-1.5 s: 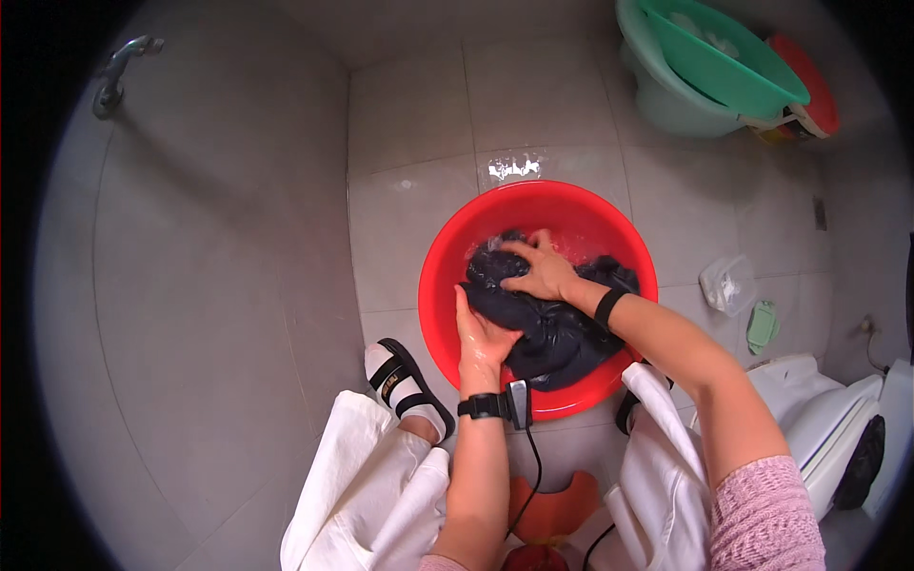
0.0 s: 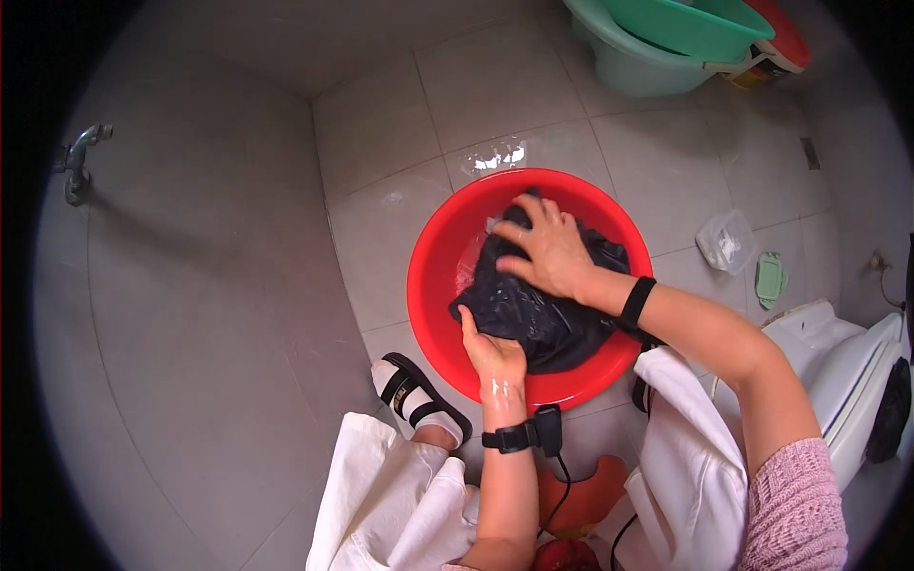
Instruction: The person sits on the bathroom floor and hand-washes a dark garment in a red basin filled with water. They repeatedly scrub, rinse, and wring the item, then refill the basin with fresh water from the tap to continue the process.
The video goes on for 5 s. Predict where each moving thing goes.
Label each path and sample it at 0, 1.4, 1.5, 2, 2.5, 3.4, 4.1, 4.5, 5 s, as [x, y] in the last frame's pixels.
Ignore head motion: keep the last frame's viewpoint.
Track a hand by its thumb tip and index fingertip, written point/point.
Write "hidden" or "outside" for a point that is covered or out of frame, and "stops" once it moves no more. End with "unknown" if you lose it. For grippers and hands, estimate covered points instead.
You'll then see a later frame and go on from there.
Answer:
dark wet garment: [540, 303] [517, 320] [512, 320] [435, 365] [473, 315] [547, 316] [541, 305] [547, 328] [533, 334]
left hand: [466, 301]/[489, 282] [456, 309]/[446, 289] [447, 315]/[438, 294] [361, 418]/[368, 384] [371, 336]/[395, 313] [501, 326]/[478, 311] [472, 292]/[450, 289] [470, 301]/[481, 284] [471, 288]/[476, 271]
right hand: [505, 260]/[501, 226] [499, 300]/[483, 258] [513, 297]/[488, 240] [524, 347]/[495, 313] [553, 373]/[546, 368] [534, 267]/[528, 235] [527, 273]/[507, 226] [481, 349]/[492, 332] [487, 292]/[492, 278]

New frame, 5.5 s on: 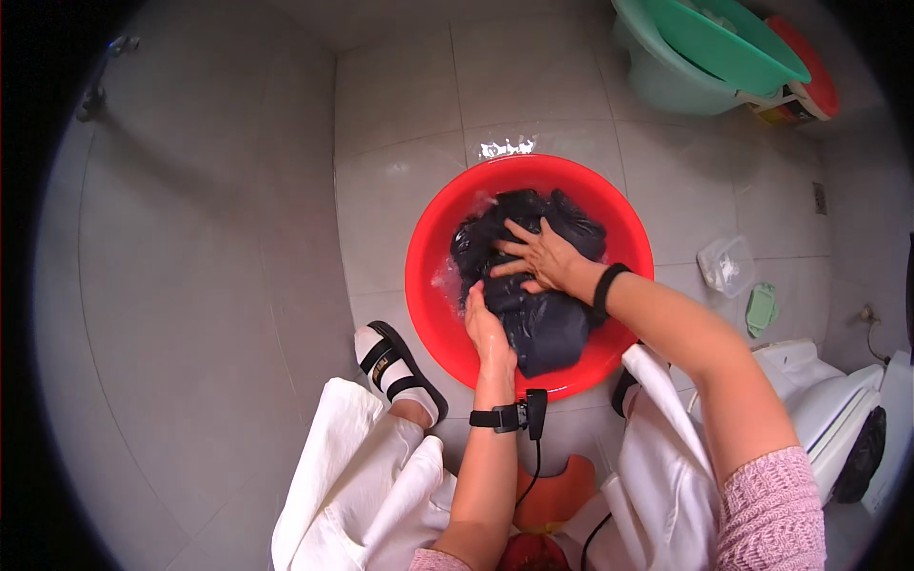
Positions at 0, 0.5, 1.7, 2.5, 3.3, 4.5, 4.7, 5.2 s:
dark wet garment: [531, 285] [511, 284] [500, 288] [524, 282] [524, 260] [527, 288] [531, 293] [541, 285]
left hand: [480, 287]/[483, 278] [512, 299]/[500, 296] [519, 289]/[527, 274] [474, 300]/[494, 300] [509, 275]/[519, 262] [452, 251]/[488, 242] [442, 271]/[469, 261] [492, 268]/[506, 250]
right hand: [528, 292]/[497, 271] [523, 281]/[509, 233] [513, 305]/[510, 280] [537, 265]/[515, 234] [505, 274]/[521, 271] [505, 287]/[494, 238] [470, 331]/[477, 303] [492, 255]/[502, 261]

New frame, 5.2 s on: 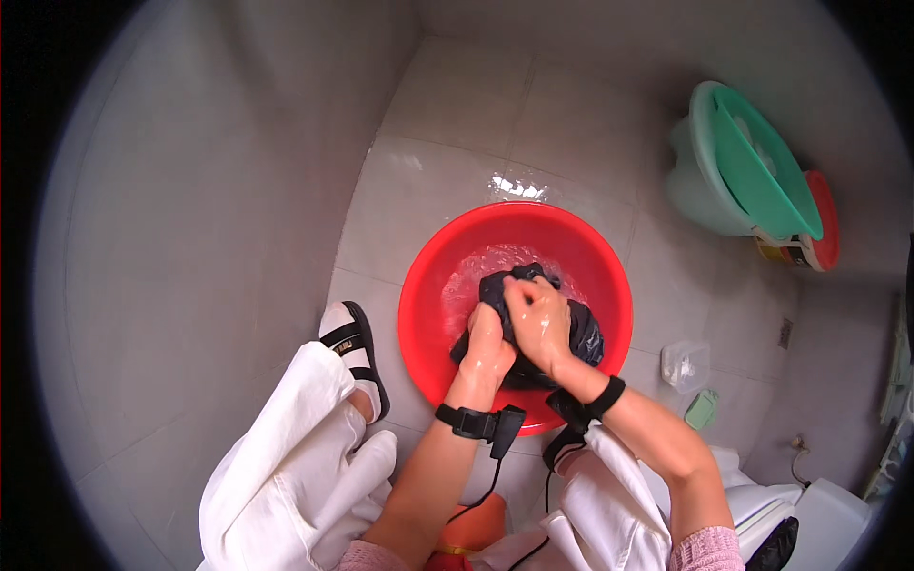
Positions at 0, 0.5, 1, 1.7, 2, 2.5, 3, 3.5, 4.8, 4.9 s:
dark wet garment: [531, 327] [516, 314] [517, 320] [516, 330] [541, 328] [512, 321] [518, 327] [526, 326] stops
left hand: [490, 295]/[509, 284] [435, 304]/[446, 310] [454, 274]/[481, 277] [483, 318]/[501, 311] [485, 289]/[505, 285] [449, 289]/[437, 290] [456, 299]/[470, 288] [478, 308]/[490, 301] [454, 296]/[476, 296] [452, 306]/[471, 300]
right hand: [503, 284]/[505, 293] [491, 323]/[492, 277] [511, 307]/[526, 269] [475, 327]/[476, 330] [554, 265]/[568, 260] [509, 303]/[510, 266] [441, 351]/[448, 326] [463, 332]/[464, 324] [466, 352]/[473, 343] [457, 360]/[464, 352]

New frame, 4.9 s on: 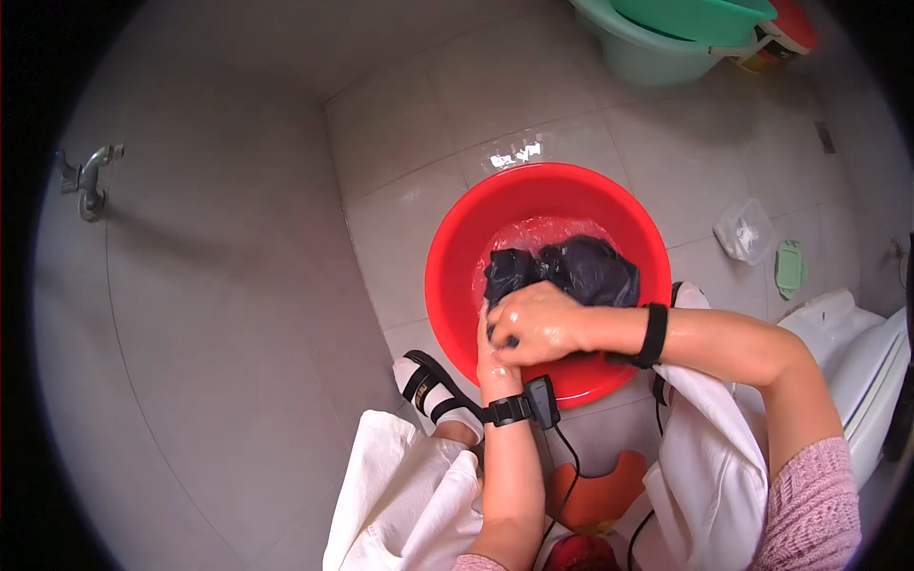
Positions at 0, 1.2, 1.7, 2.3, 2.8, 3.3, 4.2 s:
dark wet garment: [557, 285] [529, 275] [516, 272] [533, 271] [537, 270] [529, 273] [545, 293]
left hand: [481, 311]/[499, 295] [558, 308]/[576, 324] [530, 308]/[535, 285] [520, 304]/[541, 281] [548, 328]/[563, 329] [525, 309]/[550, 293] [562, 331]/[535, 326]
right hand: [502, 359]/[510, 347] [578, 290]/[545, 262] [526, 358]/[530, 340] [547, 301]/[556, 288] [586, 284]/[548, 246] [563, 355]/[554, 333] [538, 260]/[500, 224]

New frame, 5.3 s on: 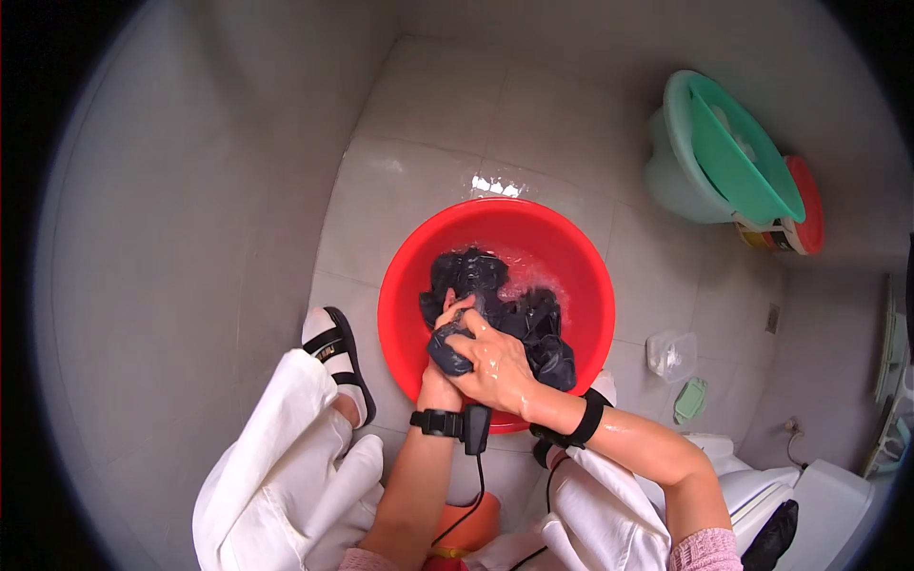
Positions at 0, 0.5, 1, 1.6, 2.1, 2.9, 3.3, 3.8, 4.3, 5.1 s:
dark wet garment: [497, 317] [508, 312] [498, 314] [531, 361] hidden [518, 392] [478, 327] [503, 307] [493, 283] [538, 409]
left hand: [454, 309]/[466, 303] [478, 279]/[499, 291] [484, 294]/[456, 255] [477, 307]/[479, 267] unknown
right hand: [448, 368]/[452, 350] [508, 308]/[519, 306] [521, 357]/[493, 317] [590, 319]/[568, 247] [522, 414]/[689, 204] unknown

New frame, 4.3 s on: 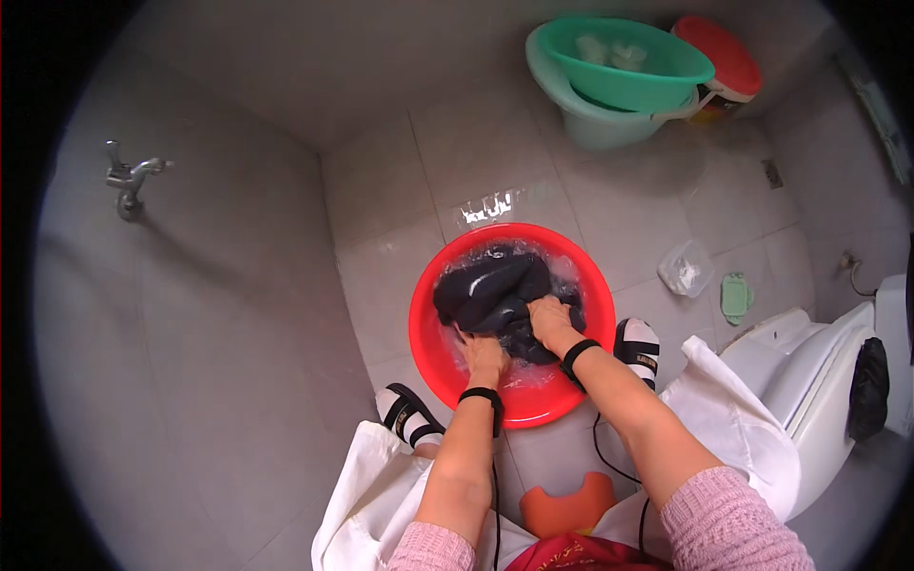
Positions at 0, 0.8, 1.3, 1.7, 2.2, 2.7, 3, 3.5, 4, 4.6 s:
dark wet garment: [503, 300] [487, 379] [564, 379] [500, 309] [520, 357] [534, 323] [481, 331] [469, 310] [462, 315] [495, 288]
left hand: [506, 351]/[484, 310] [446, 346]/[519, 304] [430, 334]/[495, 292] [477, 277]/[503, 266] [481, 323]/[549, 305] [411, 340]/[425, 362] [396, 325]/[445, 311] [422, 331]/[439, 296] [409, 352]/[439, 296] [371, 234]/[455, 197]
right hand: [536, 317]/[528, 309] [510, 494]/[384, 409] [699, 469]/[698, 384] [629, 349]/[598, 226] [528, 386]/[485, 258] [540, 325]/[504, 286] [478, 407]/[445, 395] [436, 423]/[400, 371] [466, 408]/[421, 318] [519, 409]/[584, 134]

